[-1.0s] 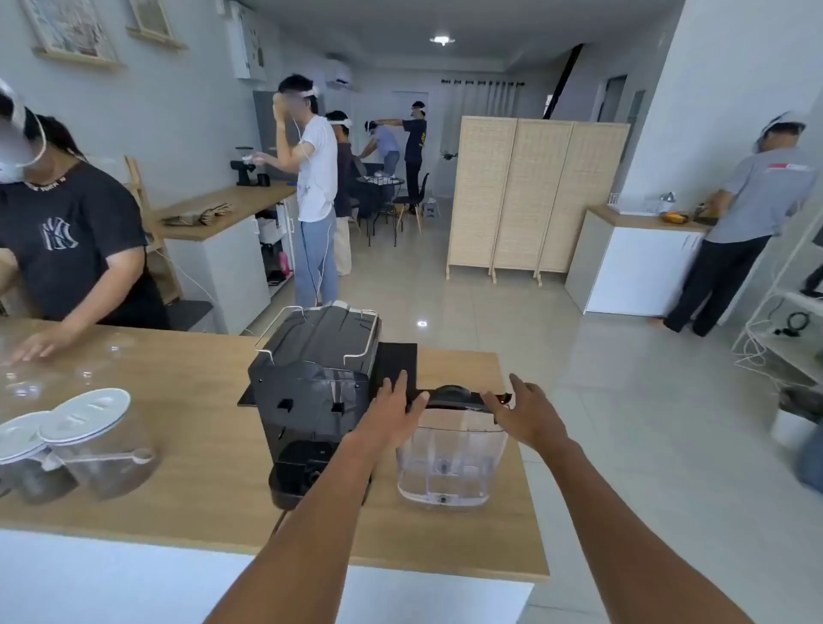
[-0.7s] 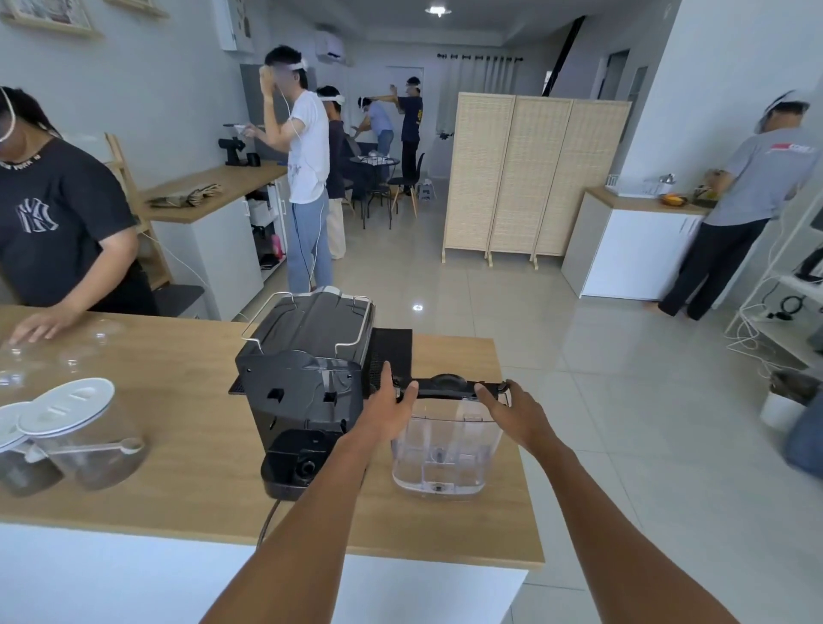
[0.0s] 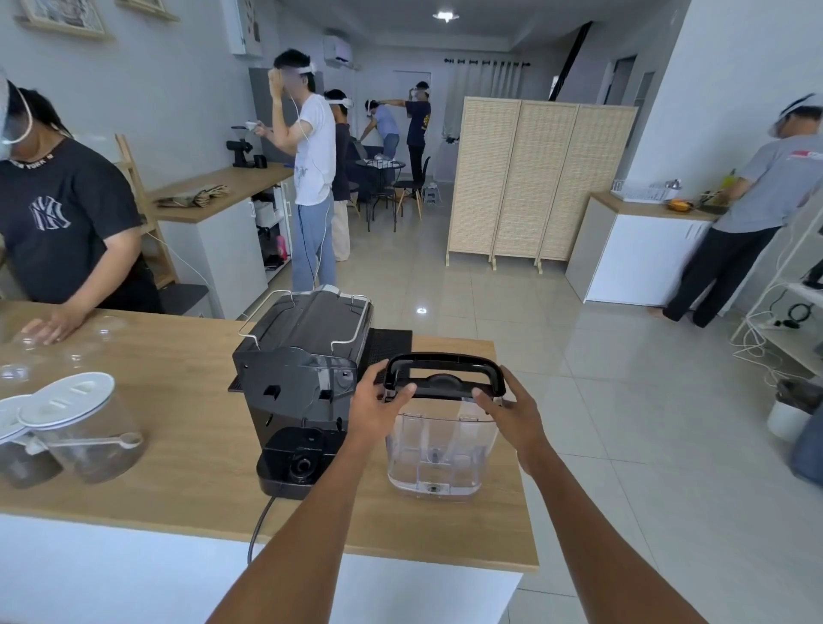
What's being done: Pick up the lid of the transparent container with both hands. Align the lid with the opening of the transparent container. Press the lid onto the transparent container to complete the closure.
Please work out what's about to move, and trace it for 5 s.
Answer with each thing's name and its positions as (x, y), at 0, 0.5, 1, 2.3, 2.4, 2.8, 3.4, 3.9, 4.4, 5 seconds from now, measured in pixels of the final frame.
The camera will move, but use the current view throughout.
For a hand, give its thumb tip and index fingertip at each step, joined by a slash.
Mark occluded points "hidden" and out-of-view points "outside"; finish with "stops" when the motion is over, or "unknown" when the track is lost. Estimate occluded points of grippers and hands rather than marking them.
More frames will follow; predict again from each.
clear water tank with black hinged lid: (441, 435) (444, 436) (443, 436) (441, 436) (440, 436) (439, 440) (369, 433) (281, 405) (275, 401) (279, 411)
left hand: (414, 386)/(388, 363) (418, 389)/(390, 374) (397, 356)/(391, 371) (422, 423)/(391, 370) (421, 423)/(391, 372) (413, 433)/(389, 374) (335, 429)/(306, 363) (247, 399)/(223, 338) (242, 389)/(227, 340) (245, 401)/(227, 351)
right hand: (473, 392)/(487, 367) (496, 367)/(497, 370) (494, 368)/(497, 373) (463, 449)/(489, 383) (466, 448)/(489, 383) (464, 451)/(486, 386) (401, 442)/(428, 366) (314, 411)/(346, 341) (302, 399)/(343, 345) (309, 416)/(349, 362)

